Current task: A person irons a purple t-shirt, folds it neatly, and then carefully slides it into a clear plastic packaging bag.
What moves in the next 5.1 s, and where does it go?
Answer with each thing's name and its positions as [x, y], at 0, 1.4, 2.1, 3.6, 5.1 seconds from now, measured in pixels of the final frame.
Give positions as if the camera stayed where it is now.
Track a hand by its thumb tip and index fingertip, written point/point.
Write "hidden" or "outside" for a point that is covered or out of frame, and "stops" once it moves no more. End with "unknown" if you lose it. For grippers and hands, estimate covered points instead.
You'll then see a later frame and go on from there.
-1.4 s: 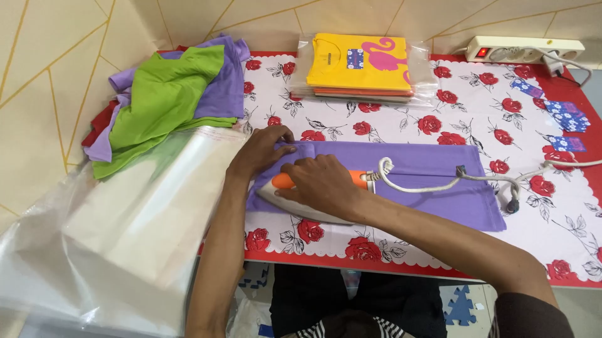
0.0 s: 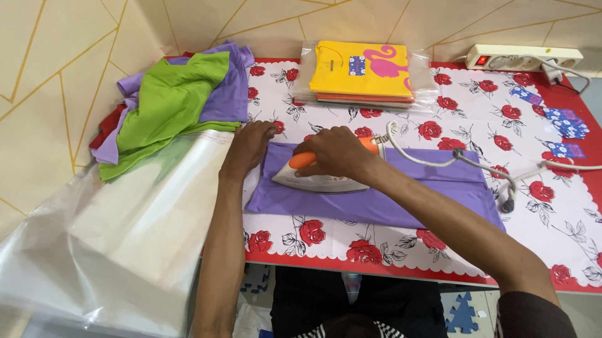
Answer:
white and orange iron: [329, 171] [317, 169] [312, 183] [349, 162] [367, 144]
left hand: [276, 130]/[277, 130] [279, 148]/[279, 145] [284, 144]/[282, 142] [283, 148]/[285, 141] [286, 155]/[290, 147]
right hand: [299, 174]/[298, 156] [282, 164]/[286, 146] [281, 191]/[275, 173] [319, 157]/[318, 141] [340, 121]/[348, 108]

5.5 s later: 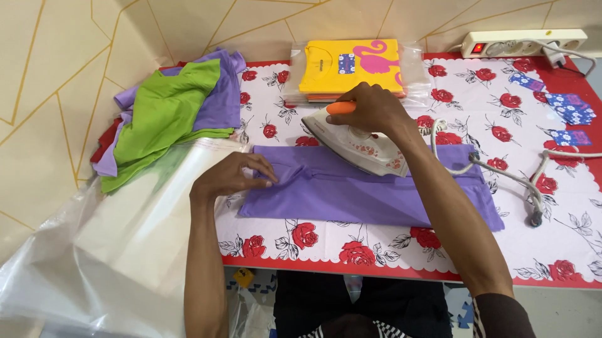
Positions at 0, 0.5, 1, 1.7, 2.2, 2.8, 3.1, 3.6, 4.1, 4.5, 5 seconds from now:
white and orange iron: [357, 143] [347, 157] [347, 153] [352, 151] [342, 167] [334, 171] [332, 172] [316, 185] [310, 190] [306, 194] [300, 193]
purple t-shirt with yellow cartoon print: [371, 187] [370, 191] [371, 191] [370, 189] [373, 196] [375, 197] [375, 199] [377, 187] [374, 186] [371, 187] [367, 188]
left hand: [271, 187]/[277, 182] [270, 211]/[273, 208] [267, 159]/[271, 152] [285, 156]/[280, 138] [274, 211]/[280, 195] [277, 205]/[278, 201] [276, 212]/[277, 206] [265, 219]/[262, 205] [250, 214]/[252, 214] [247, 217]/[251, 217] [235, 222]/[242, 210]
right hand: [331, 124]/[337, 109] [313, 146]/[317, 128] [318, 141]/[319, 123] [322, 137]/[324, 120] [308, 159]/[307, 142] [303, 167]/[299, 148] [301, 168]/[299, 149] [284, 177]/[287, 159] [282, 195]/[275, 179] [277, 205]/[270, 185] [265, 192]/[267, 175]

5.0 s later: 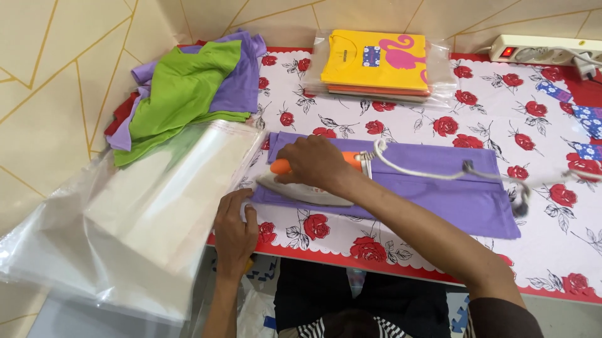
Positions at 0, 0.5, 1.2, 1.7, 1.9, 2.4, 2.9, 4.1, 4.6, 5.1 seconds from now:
white and orange iron: [313, 183] [309, 185] [322, 179] [362, 185] [390, 195] [415, 197] [471, 211] [579, 235] outside [593, 95]
left hand: [246, 205]/[253, 194] [242, 209]/[249, 189] [260, 199]/[256, 191] [269, 203]/[269, 194] [269, 202]/[269, 195] [269, 202]/[270, 194] [269, 204]/[268, 192] [267, 203]/[265, 192] [267, 201]/[265, 192] [264, 195]/[254, 183]
right hand: [278, 179]/[281, 161] [278, 192]/[274, 173] [286, 173]/[292, 155] [334, 186]/[333, 166] [363, 202]/[356, 181] [382, 196]/[379, 175] [436, 200]/[434, 179] [580, 239]/[564, 203] outside outside

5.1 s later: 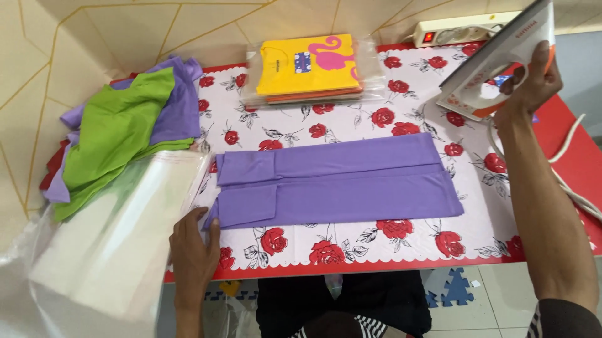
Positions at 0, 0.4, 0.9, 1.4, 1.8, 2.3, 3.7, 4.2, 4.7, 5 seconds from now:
purple t-shirt with yellow cartoon print: [337, 182] [337, 182] [330, 183] [333, 183] [322, 183] [334, 181] [369, 180] [375, 184] stops
left hand: [216, 221]/[206, 210] [221, 215]/[205, 212] [225, 220]/[213, 215] [219, 219]/[212, 214] [207, 214]/[199, 210] [252, 195]/[235, 181] [423, 198]/[425, 193] [440, 206]/[444, 199] [349, 157]/[350, 145] [323, 151]/[324, 138]
right hand: [542, 47]/[525, 54] [550, 56]/[574, 39] [282, 127]/[270, 112] [229, 167]/[225, 158] [217, 158]/[215, 152] [258, 132]/[252, 131] [404, 130]/[392, 133] [425, 137]/[413, 137] [406, 141]/[403, 134] [415, 171]/[423, 147]

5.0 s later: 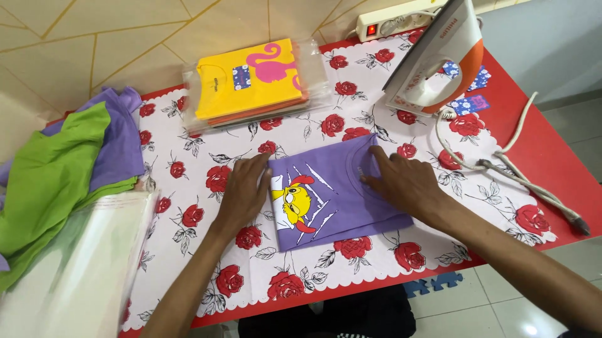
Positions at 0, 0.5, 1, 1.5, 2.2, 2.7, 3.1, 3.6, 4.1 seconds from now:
purple t-shirt with yellow cartoon print: [337, 193] [323, 202] [308, 214] [310, 210] [312, 211] [294, 182] [289, 180] stops
left hand: [270, 171]/[271, 156] [252, 198]/[253, 195] [247, 230]/[247, 233] [262, 162]/[260, 149] [260, 168]/[264, 157] [260, 167]/[260, 141] [284, 204]/[269, 163] [268, 182]/[259, 150] [243, 165]/[240, 150]
right hand: [367, 178]/[373, 150] [376, 189]/[363, 154] [320, 157]/[321, 145] [331, 148]/[331, 131] [324, 152]/[320, 138] [291, 144]/[286, 123] [281, 199]/[274, 156] [275, 209]/[278, 170] [323, 200]/[316, 156]

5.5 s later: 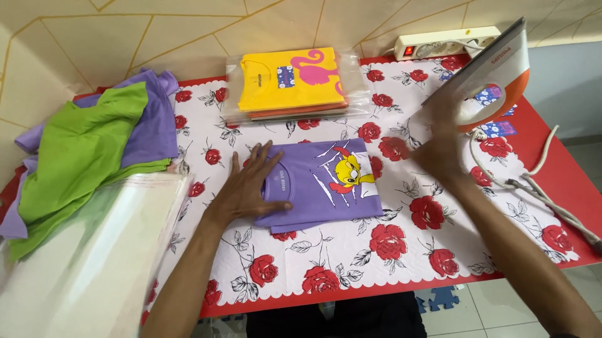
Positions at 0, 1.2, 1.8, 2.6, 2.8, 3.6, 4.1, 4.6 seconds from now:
white and orange iron: [483, 83] [337, 153] [328, 153] [325, 167] [320, 168] [330, 199] [330, 199] [332, 185]
left hand: [296, 211]/[283, 154] [281, 196]/[260, 148] [282, 196]/[264, 148] [253, 163]/[262, 145] stops
right hand: [382, 143]/[412, 91] [303, 148]/[300, 128] [297, 145]/[291, 129] [294, 165]/[287, 148] [289, 172]/[282, 154] [307, 215]/[294, 197] [301, 210]/[293, 191] [305, 196]/[298, 176]

